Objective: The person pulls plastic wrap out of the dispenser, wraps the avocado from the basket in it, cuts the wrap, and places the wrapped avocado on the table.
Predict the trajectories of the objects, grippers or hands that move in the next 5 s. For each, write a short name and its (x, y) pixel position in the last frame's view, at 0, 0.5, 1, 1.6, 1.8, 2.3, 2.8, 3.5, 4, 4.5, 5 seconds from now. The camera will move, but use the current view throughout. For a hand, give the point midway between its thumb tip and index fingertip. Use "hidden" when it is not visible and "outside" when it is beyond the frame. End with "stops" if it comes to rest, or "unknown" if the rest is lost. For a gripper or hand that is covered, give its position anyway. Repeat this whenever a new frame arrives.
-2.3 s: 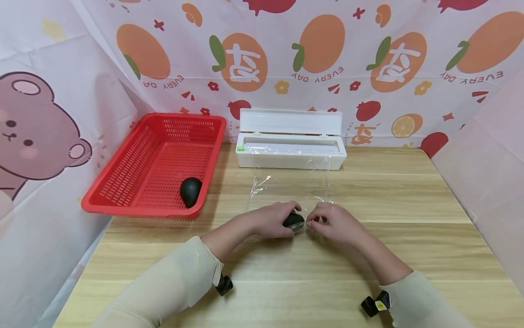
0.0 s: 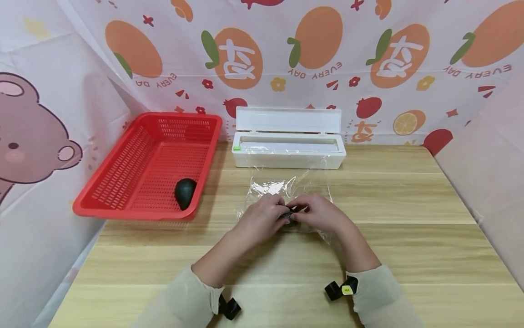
dark avocado: (288, 214) (287, 215) (286, 212) (285, 212) (284, 212) (283, 212) (281, 213) (284, 209) (285, 207) stops
left hand: (275, 219) (276, 212) (274, 212) (270, 206) (270, 206) (271, 208) (270, 205) (270, 210) (269, 205) (269, 205) (265, 203)
right hand: (274, 213) (297, 214) (300, 197) (272, 212) (272, 211) (272, 212) (272, 211) (275, 200) (272, 210) stops

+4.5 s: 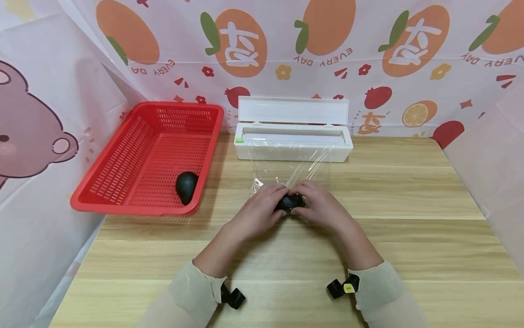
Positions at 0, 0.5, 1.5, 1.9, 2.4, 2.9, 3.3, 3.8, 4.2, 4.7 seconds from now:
dark avocado: (289, 202) (286, 201) (285, 199) (286, 198) (287, 196) (288, 193) (287, 190) stops
left hand: (273, 201) (269, 199) (273, 200) (273, 198) (272, 195) (273, 192) (272, 189) (274, 190) (274, 185) (269, 175)
right hand: (277, 204) (276, 204) (278, 191) (283, 192) (277, 198) (277, 193) (278, 190) (279, 186) (275, 189) (275, 187)

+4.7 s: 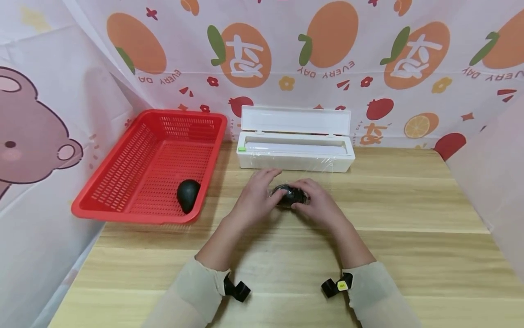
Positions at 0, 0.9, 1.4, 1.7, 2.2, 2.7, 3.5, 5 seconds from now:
left hand: (271, 183) (276, 194) (275, 192) (273, 189) (255, 175) (263, 183) (278, 192) (275, 184)
right hand: (277, 196) (282, 184) (279, 190) (278, 194) (279, 194) (280, 193) (281, 189) (298, 188)

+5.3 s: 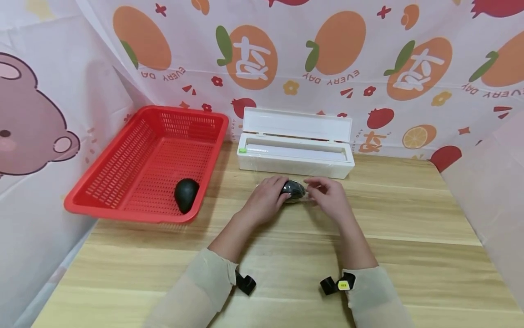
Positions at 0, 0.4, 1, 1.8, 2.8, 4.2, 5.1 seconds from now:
dark avocado: (291, 190) (290, 191) (293, 189) (292, 183) stops
right hand: (294, 186) (286, 183) (276, 190) (279, 182) (280, 179) (280, 179) (294, 174)

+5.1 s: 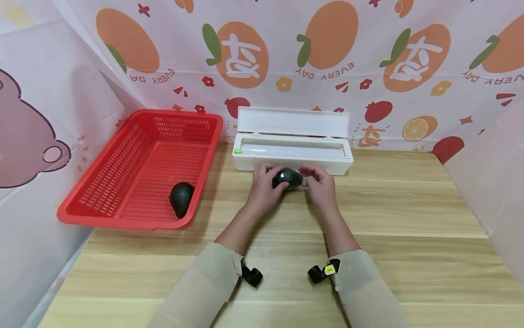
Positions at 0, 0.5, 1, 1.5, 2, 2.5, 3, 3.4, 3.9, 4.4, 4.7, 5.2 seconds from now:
clear plastic wrap sheet: (290, 173) (290, 173) (289, 173) (287, 174) (284, 172) (280, 174) (275, 176) (274, 176) (260, 175) (219, 182) stops
left hand: (272, 175) (273, 175) (271, 174) (269, 174) (267, 174) (259, 173) (253, 171) (231, 152) stops
right hand: (291, 173) (287, 176) (278, 177) (282, 173) (278, 175) (277, 178) (277, 179) (277, 179) (277, 174) (222, 155) stops

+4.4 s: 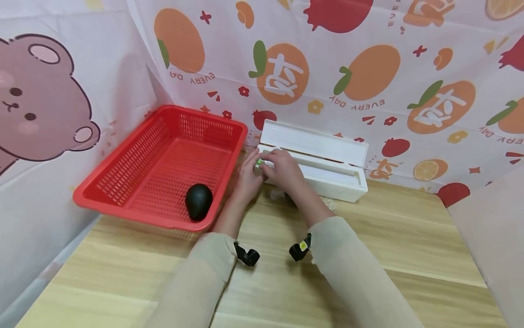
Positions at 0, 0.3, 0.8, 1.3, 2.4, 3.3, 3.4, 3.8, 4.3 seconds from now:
right hand: (247, 162) (244, 162) (246, 162) (248, 163) (256, 165) (263, 166) (266, 166) (280, 169) (295, 172)

